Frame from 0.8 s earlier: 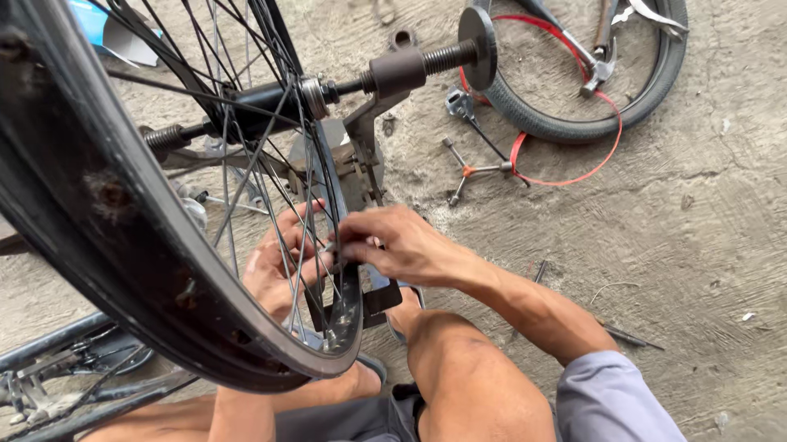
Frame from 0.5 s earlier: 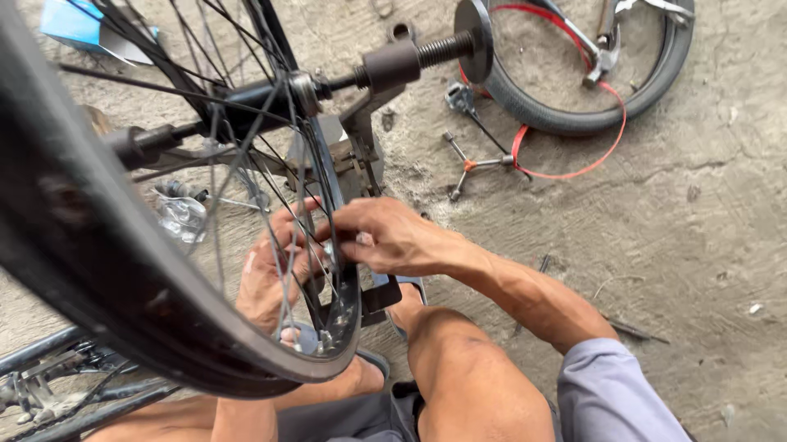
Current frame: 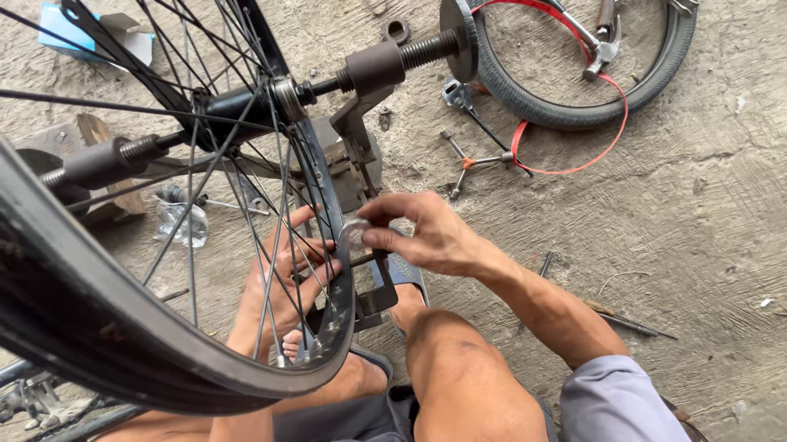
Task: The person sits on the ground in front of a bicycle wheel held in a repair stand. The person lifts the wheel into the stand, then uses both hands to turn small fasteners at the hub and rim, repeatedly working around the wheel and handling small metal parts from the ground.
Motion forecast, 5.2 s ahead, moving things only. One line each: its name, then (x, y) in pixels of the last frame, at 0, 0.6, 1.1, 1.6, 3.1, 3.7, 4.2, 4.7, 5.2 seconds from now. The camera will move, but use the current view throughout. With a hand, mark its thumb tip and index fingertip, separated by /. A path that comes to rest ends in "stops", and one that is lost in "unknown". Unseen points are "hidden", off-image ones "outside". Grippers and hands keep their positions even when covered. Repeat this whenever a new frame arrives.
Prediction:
black spoked bicycle wheel: (203, 184) (200, 172) (197, 168) (198, 165) (201, 159) (195, 163) stops
round metal spoke wrench: (355, 236) (320, 253) (322, 255) (320, 254) (321, 256) (318, 251) (319, 248) (340, 231) (359, 222)
left hand: (336, 270)/(313, 213) (327, 262)/(316, 218) (327, 261)/(312, 209) (325, 260)/(306, 251) (329, 255)/(313, 247) (328, 269)/(303, 205) (332, 245)/(314, 228) (311, 213)/(309, 204) (314, 240)/(311, 234)
right hand: (368, 238)/(358, 216) (344, 258)/(329, 240) (339, 261)/(328, 244) (342, 262)/(322, 244) (336, 276)/(334, 256) (332, 248)/(323, 244) (344, 263)/(327, 240) (354, 235)/(347, 219) (371, 224)/(369, 210)

